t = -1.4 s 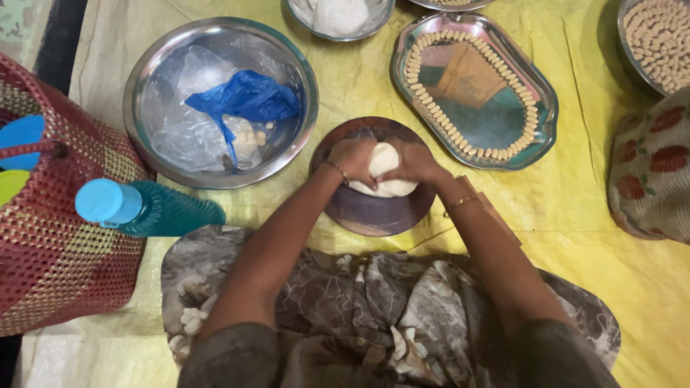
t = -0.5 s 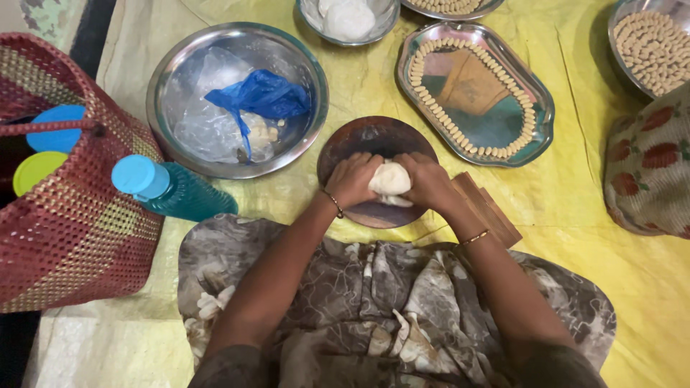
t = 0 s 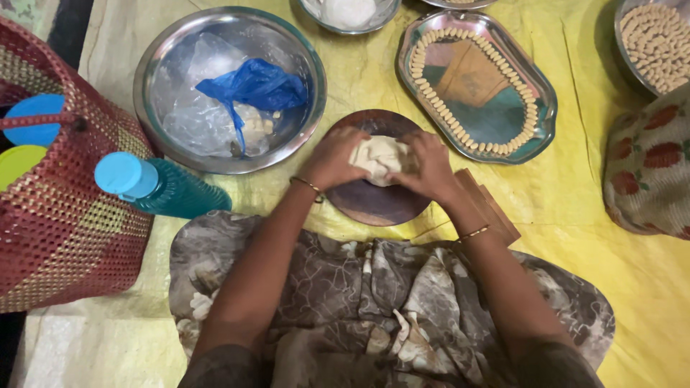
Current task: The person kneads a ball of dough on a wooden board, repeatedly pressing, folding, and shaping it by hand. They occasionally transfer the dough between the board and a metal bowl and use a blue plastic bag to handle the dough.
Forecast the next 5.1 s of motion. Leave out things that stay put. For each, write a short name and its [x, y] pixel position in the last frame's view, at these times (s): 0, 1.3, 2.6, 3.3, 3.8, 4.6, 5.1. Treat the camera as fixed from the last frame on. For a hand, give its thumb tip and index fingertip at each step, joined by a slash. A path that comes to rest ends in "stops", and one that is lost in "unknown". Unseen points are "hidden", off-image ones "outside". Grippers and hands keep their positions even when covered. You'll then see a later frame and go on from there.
pale dough lump: [381, 160] [373, 172] [374, 189] [372, 175] [373, 167] [386, 147] [385, 173]
left hand: [367, 183]/[365, 140] [377, 186]/[389, 157] [462, 132]/[467, 118] [470, 283]/[516, 255] [364, 198]/[378, 146] [392, 120]/[381, 126] [390, 203]/[381, 174]
right hand: [391, 179]/[403, 138] [386, 211]/[389, 164] [334, 280]/[322, 233] [381, 184]/[371, 167] [385, 174]/[392, 149] [391, 115]/[392, 121] [394, 204]/[398, 174]

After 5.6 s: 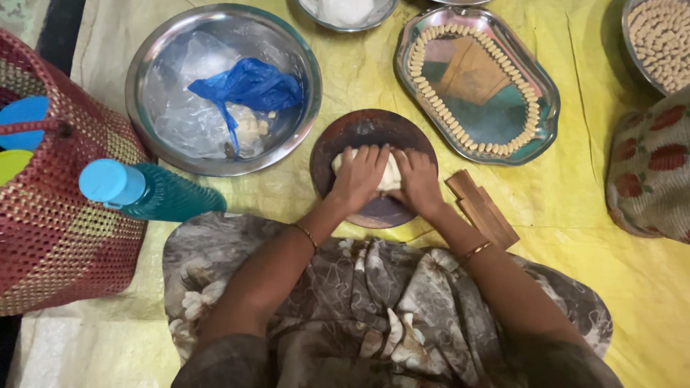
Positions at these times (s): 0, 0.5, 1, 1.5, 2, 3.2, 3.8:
pale dough lump: [382, 170] [378, 181] [393, 165] [388, 160] [389, 236] [383, 187] [415, 203]
left hand: [377, 185]/[384, 146] [377, 228]/[378, 172] [376, 183]/[378, 150] [356, 166]/[398, 168] [384, 240]/[408, 227] [389, 170]/[385, 165] [406, 133]/[403, 130]
right hand: [389, 194]/[394, 150] [383, 219]/[387, 172] [392, 177]/[397, 144] [438, 128]/[470, 76] [401, 246]/[367, 248] [382, 204]/[383, 186] [442, 215]/[407, 243]

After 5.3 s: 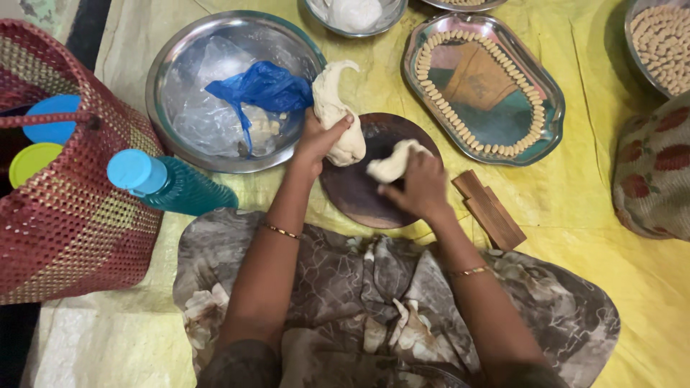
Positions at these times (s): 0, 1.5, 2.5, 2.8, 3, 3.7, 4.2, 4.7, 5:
pale dough lump: [339, 121] [409, 180] [421, 171] [399, 167] [397, 170] [412, 175] [406, 183] [410, 177] [399, 186]
left hand: [350, 119]/[329, 104] [390, 139]/[412, 144] [392, 172]/[397, 141] [374, 158]/[387, 141] [370, 157]/[391, 142] [435, 199]/[405, 118] [398, 143]/[384, 116] [398, 159]/[399, 146] [380, 144]/[403, 157]
right hand: [379, 190]/[415, 142] [477, 150]/[437, 120] [423, 163]/[450, 130] [394, 173]/[424, 131] [380, 181]/[416, 143] [397, 175]/[415, 157] [393, 179]/[412, 161] [424, 163]/[424, 158] [426, 159]/[412, 168]

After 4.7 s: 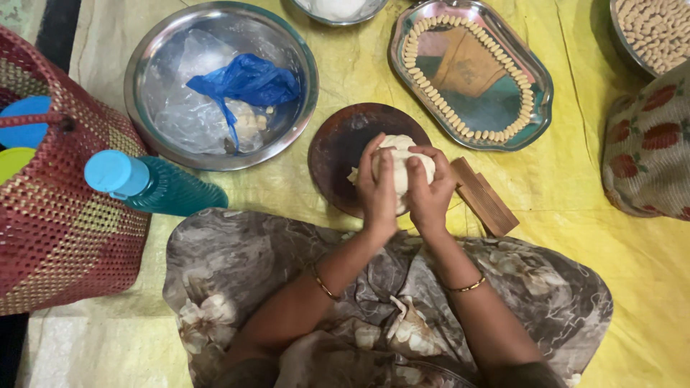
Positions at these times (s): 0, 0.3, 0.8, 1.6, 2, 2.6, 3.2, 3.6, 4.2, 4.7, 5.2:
pale dough lump: [401, 172] [390, 182] [398, 182] [385, 189] [356, 167] [459, 171] [393, 175] [385, 182] [332, 150] [329, 155] [357, 164]
pale dough lump: [397, 143] [397, 143] [397, 143] [397, 143] [397, 143] [397, 143] [397, 143] [397, 143] [397, 143] [375, 157] [387, 151]
left hand: [389, 154]/[389, 140] [369, 139]/[393, 152] [385, 144]/[399, 158] [372, 146]/[394, 154] [323, 127]/[337, 125] [392, 151]/[392, 139] [350, 142]/[394, 136] [373, 150]/[405, 148] [297, 119]/[326, 114] [289, 136]/[318, 131] [372, 162]/[351, 139]
right hand: [415, 157]/[415, 152] [417, 153]/[403, 162] [442, 167]/[428, 133] [411, 153]/[429, 122] [405, 155]/[413, 137] [474, 151]/[448, 147] [435, 166]/[417, 129] [379, 181]/[389, 152] [392, 153]/[424, 118] [382, 154]/[401, 139] [387, 157]/[404, 131]

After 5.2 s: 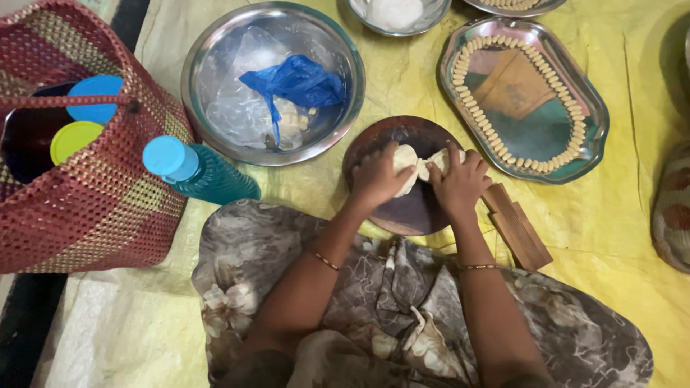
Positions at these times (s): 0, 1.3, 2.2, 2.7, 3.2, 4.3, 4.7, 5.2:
pale dough lump: [440, 164] [449, 155] [513, 190] [503, 181] [490, 161] [481, 192] [400, 151] [326, 97]
clear plastic bag: [254, 54] hidden [507, 92] [509, 103] [490, 131] [488, 182] [398, 140] [325, 83]
right hand: [428, 166]/[449, 143] [441, 182]/[459, 151] [490, 149]/[474, 136] [483, 148]/[477, 127] [494, 146]/[466, 136] [551, 147]/[542, 166] [514, 145]/[502, 156] [469, 155]/[464, 162]

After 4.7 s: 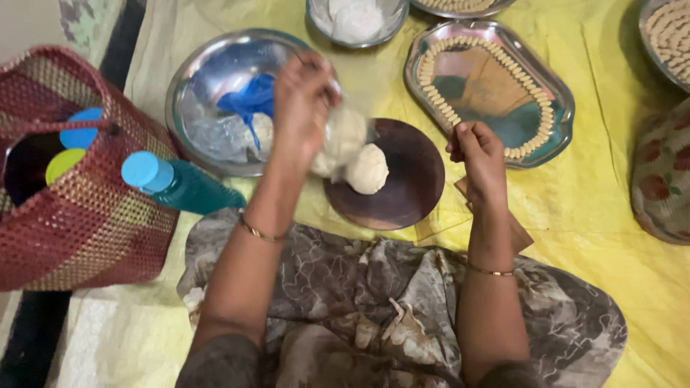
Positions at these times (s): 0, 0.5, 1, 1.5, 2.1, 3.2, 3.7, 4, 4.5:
pale dough lump: [367, 169] [367, 169] [362, 170] [374, 170] [391, 165] [386, 171] [389, 179] [389, 165] [387, 198]
pale dough lump: [342, 138] [292, 105] stops
clear plastic bag: [341, 129] [289, 94] [292, 99] stops
left hand: [330, 69]/[323, 65] [270, 76]/[265, 74] [324, 137]/[318, 126] [385, 191]/[364, 150] [387, 186]/[384, 141] [374, 173]/[384, 145] [384, 195]/[386, 159] [378, 166]/[384, 157] [370, 227]/[383, 193]
right hand: [462, 125]/[453, 137] [431, 143]/[429, 150] [376, 162]/[383, 143] [379, 162]/[382, 146] [409, 160]/[407, 147] [402, 184]/[392, 154] [396, 199]/[390, 158] [405, 174]/[396, 146] [410, 233]/[396, 201]

